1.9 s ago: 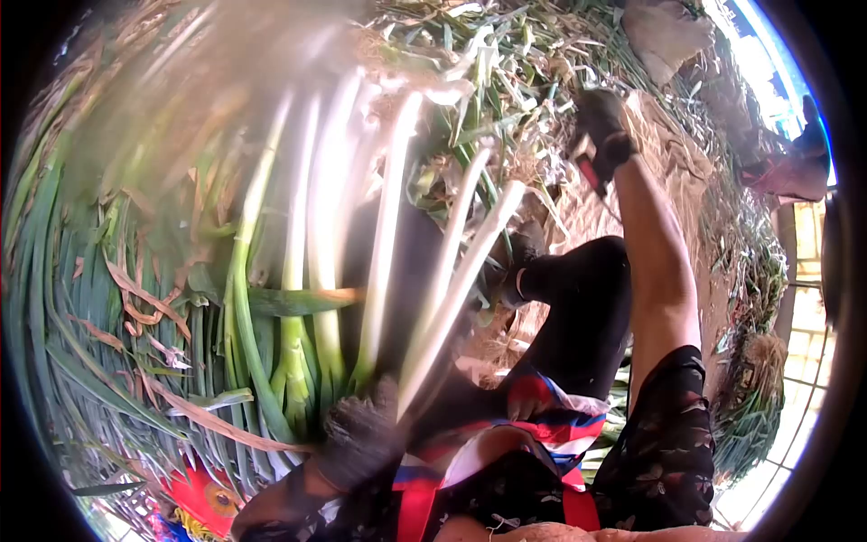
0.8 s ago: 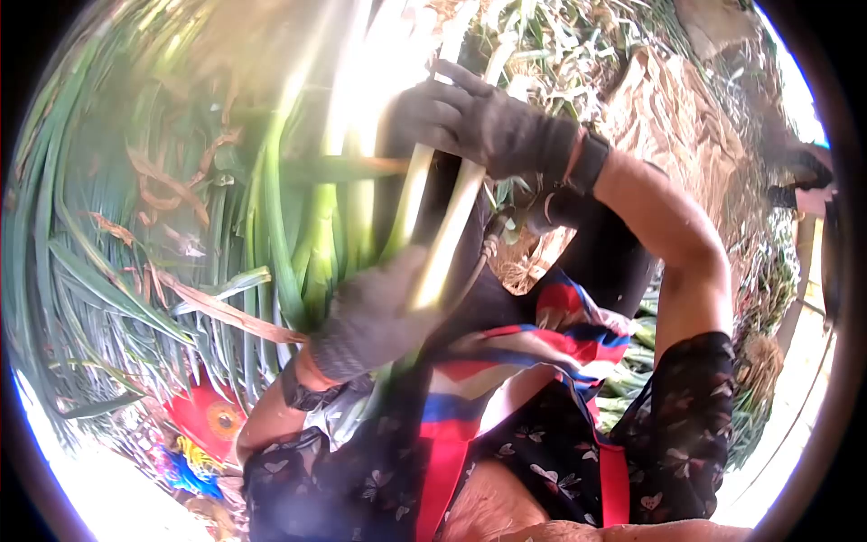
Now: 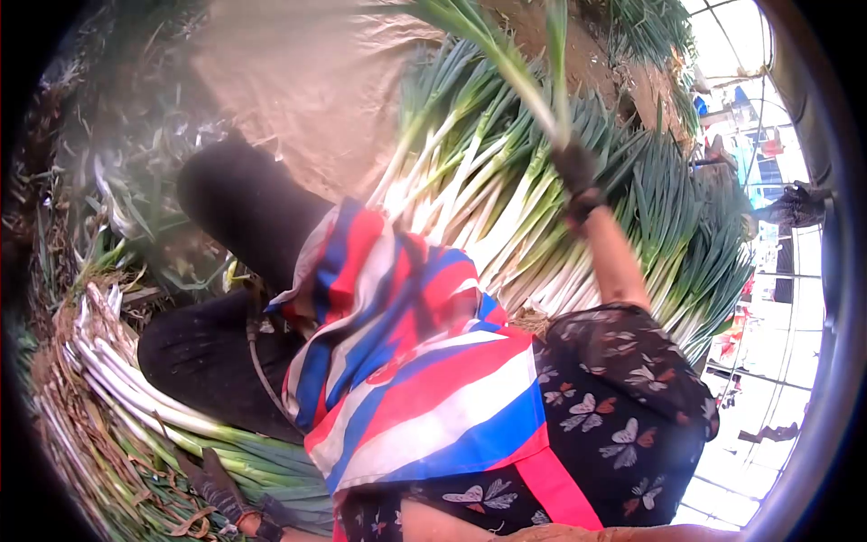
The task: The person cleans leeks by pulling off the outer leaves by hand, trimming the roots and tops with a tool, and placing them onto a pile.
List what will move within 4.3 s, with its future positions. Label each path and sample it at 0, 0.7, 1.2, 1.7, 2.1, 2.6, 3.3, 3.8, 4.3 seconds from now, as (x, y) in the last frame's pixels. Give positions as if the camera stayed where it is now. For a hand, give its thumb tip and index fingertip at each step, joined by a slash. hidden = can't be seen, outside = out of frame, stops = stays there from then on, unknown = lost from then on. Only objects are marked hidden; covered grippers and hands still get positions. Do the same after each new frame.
bunch of thick leeks: (210, 427) (210, 427) (210, 427) (210, 427) (210, 427) (210, 427) (203, 422) (195, 411) (200, 362)
long slender leek: (169, 431) (169, 431) (169, 431) (158, 474) (210, 484) (240, 475) (218, 462) (203, 477) (162, 406)
left hand: (201, 451)/(174, 445) (155, 496)/(160, 500) (143, 518)/(148, 520) (154, 461)/(145, 463) (219, 503)/(214, 500) (296, 508)/(289, 496) (226, 489)/(208, 478) (200, 501)/(191, 484) (207, 433)/(166, 386)
right hand: (549, 143)/(556, 136) (443, 210)/(438, 206) (298, 109)/(293, 105) (139, 391)/(124, 394) (106, 375)/(61, 355) (72, 363)/(68, 372) (128, 386)/(125, 395) (115, 373)/(106, 389) (121, 333)/(105, 346)

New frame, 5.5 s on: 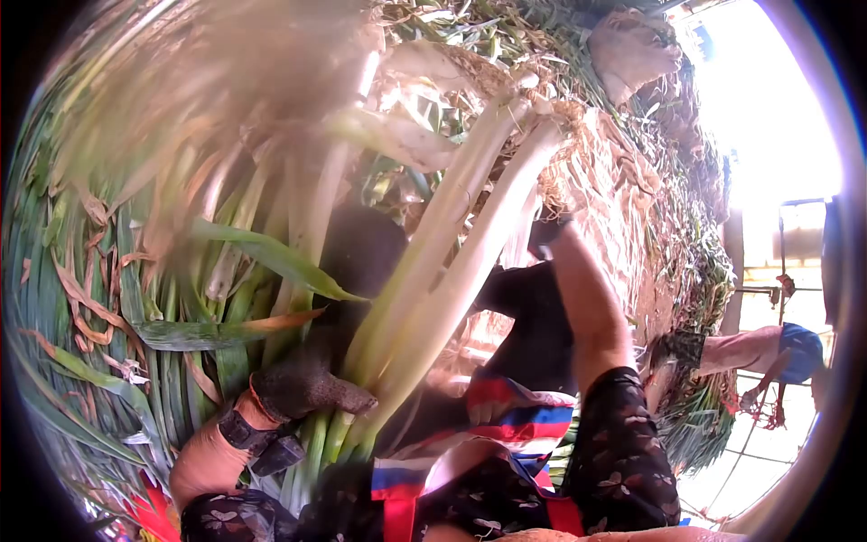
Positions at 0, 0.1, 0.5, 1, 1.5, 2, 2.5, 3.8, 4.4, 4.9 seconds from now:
bunch of thick leeks: (413, 318) (405, 317) (393, 324) (396, 325) (405, 324) (387, 334) (376, 352) (550, 435) hidden hidden
left hand: (378, 407)/(390, 325) (370, 411)/(387, 338) (366, 404)/(386, 343) (365, 409)/(385, 336) (369, 404)/(385, 333) (364, 400)/(380, 345) (379, 418)/(389, 351) (383, 355)/(380, 325) (214, 274)/(197, 224) (314, 325)/(286, 284)
right hand: (505, 138)/(519, 118) (473, 138)/(488, 117) (517, 120)/(526, 101) (570, 173)/(584, 150) (532, 124)/(545, 96) (534, 200)/(543, 195) (375, 276)/(382, 274) (542, 432)/(534, 432) (607, 331)/(612, 319) (317, 174)/(306, 158)

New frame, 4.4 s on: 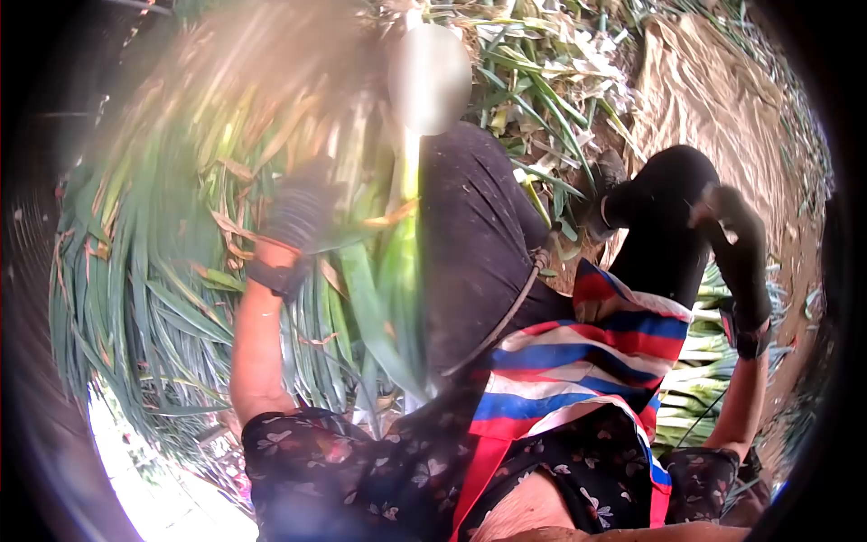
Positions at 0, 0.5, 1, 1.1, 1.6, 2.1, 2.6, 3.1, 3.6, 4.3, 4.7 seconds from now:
pair of leeks with loose skins: hidden (396, 191) (374, 193) (352, 202) (392, 244) (372, 232) (378, 242) (418, 241) (377, 252) (464, 277) hidden
left hand: (334, 189)/(317, 158) (405, 209)/(380, 180) (392, 221)/(396, 189) (376, 226)/(383, 195) (399, 328)/(411, 283) (380, 310)/(403, 267) (383, 305)/(396, 273) (415, 316)/(417, 289) (388, 315)/(393, 280) (453, 314)/(457, 282) (348, 231)/(347, 219)
right hand: (708, 219)/(711, 203) (397, 105)/(387, 97) (454, 46)/outside (465, 61)/outside (482, 17)/(488, 14) (380, 154)/(350, 123) (392, 74)/(381, 54) (401, 45)/(407, 21) (531, 28)/(534, 13) (492, 213)/(468, 203) unknown

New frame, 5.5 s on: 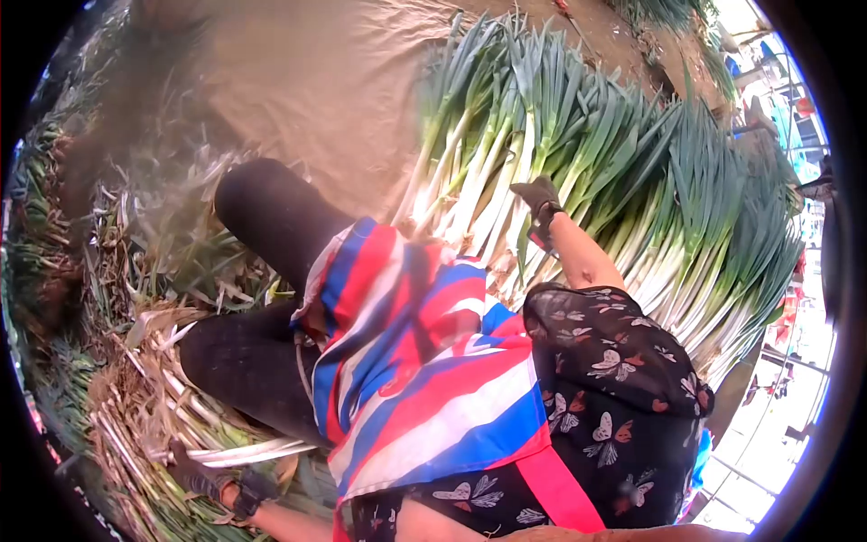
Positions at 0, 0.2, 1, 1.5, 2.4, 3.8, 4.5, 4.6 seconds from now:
thick white-stemmed leek: (264, 454) (258, 471) (216, 428) (217, 424) (248, 456) (354, 480) (246, 468) (224, 513)
thin leek: hidden (264, 459) (228, 426) (226, 437) (221, 456) (311, 479) (215, 451) (152, 368)
left hand: (169, 439)/(169, 445) (138, 453)/(133, 462) (158, 327)/(119, 323) (210, 409)/(183, 418) (246, 476)/(246, 462) (327, 510)/(333, 490) (236, 482)/(228, 474) (218, 510)/(215, 506)
right hand: (511, 188)/(525, 193) (508, 188)/(520, 190) (535, 221)/(550, 212) (567, 134)/(565, 126) (189, 348)/(152, 343) (141, 236)/(146, 222) (178, 369)/(177, 368) (142, 256)/(141, 255)

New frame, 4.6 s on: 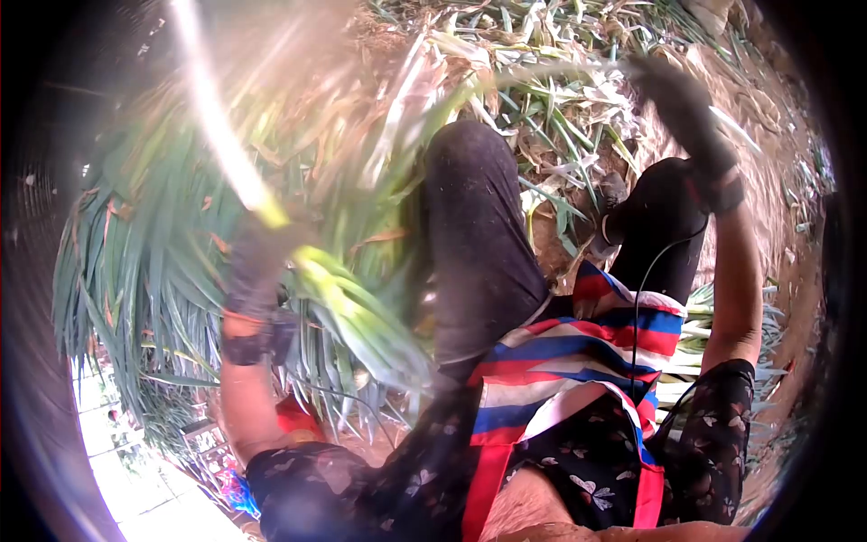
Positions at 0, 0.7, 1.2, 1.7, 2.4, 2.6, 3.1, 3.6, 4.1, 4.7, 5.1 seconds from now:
thick white-stemmed leek: (274, 217) (433, 114) (511, 135) (633, 187) (772, 247) (772, 386) hidden hidden hidden hidden hidden
thin leek: (474, 88) (736, 437) hidden hidden hidden hidden hidden hidden hidden hidden hidden
thin leek with a loose leaf: hidden hidden hidden hidden hidden hidden hidden (698, 416) (746, 381) (771, 463) hidden
left hand: (309, 230)/(307, 218) (474, 112)/(469, 96) (656, 361)/(672, 350) (643, 256)/(670, 239) (420, 206)/(411, 149) (352, 226)/(323, 199) (379, 246)/(354, 218) (421, 234)/(399, 210) (735, 390)/(779, 354) (661, 180)/(666, 170) (390, 168)/(377, 145)
right hand: (641, 91)/(636, 86) (720, 219)/(724, 224) unknown

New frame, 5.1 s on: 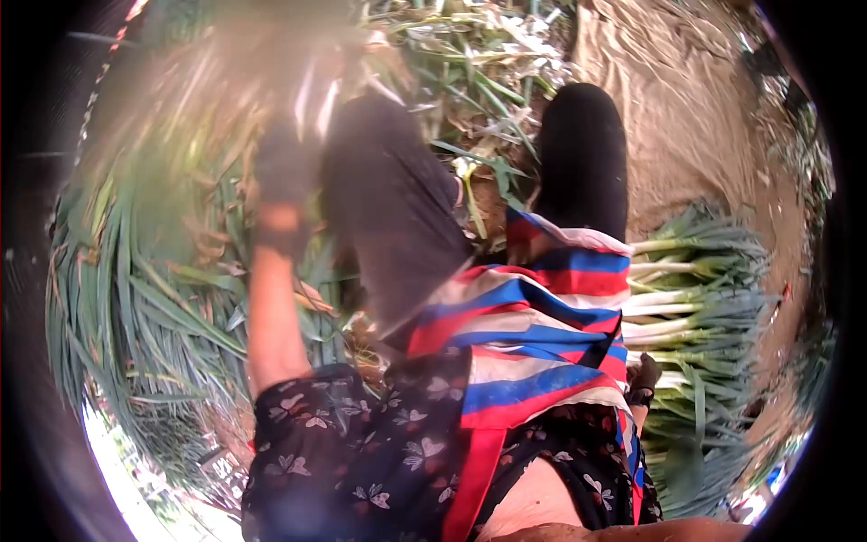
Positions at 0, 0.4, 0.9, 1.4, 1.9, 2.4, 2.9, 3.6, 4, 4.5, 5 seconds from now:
trimming knife: hidden hidden hidden hidden (295, 158) (304, 217) (330, 226) (340, 222) (337, 177) (335, 127) (342, 208)
bunch of unpeeled leeks: hidden hidden hidden hidden hidden (272, 221) (272, 221) (272, 221) (293, 166) (291, 141) (288, 175)
left hand: (298, 163)/(281, 145) (340, 241)/(308, 206) (259, 213)/(257, 211) (215, 171)/(190, 167) (299, 208)/(271, 191) (335, 321)/(340, 323) (301, 243)/(293, 227) (323, 223)/(316, 202) (328, 191)/(311, 186) (325, 185)/(304, 165) (326, 232)/(308, 216)
right hand: (643, 353)/(644, 360) (657, 204)/(657, 180) (516, 234)/(510, 224) (525, 208)/(531, 203) (310, 218)/(316, 209) (295, 268)/(309, 261) (329, 296)/(329, 280) (333, 288)/(336, 271) (339, 243)/(338, 233) (323, 177)/(330, 170) (330, 253)/(338, 251)

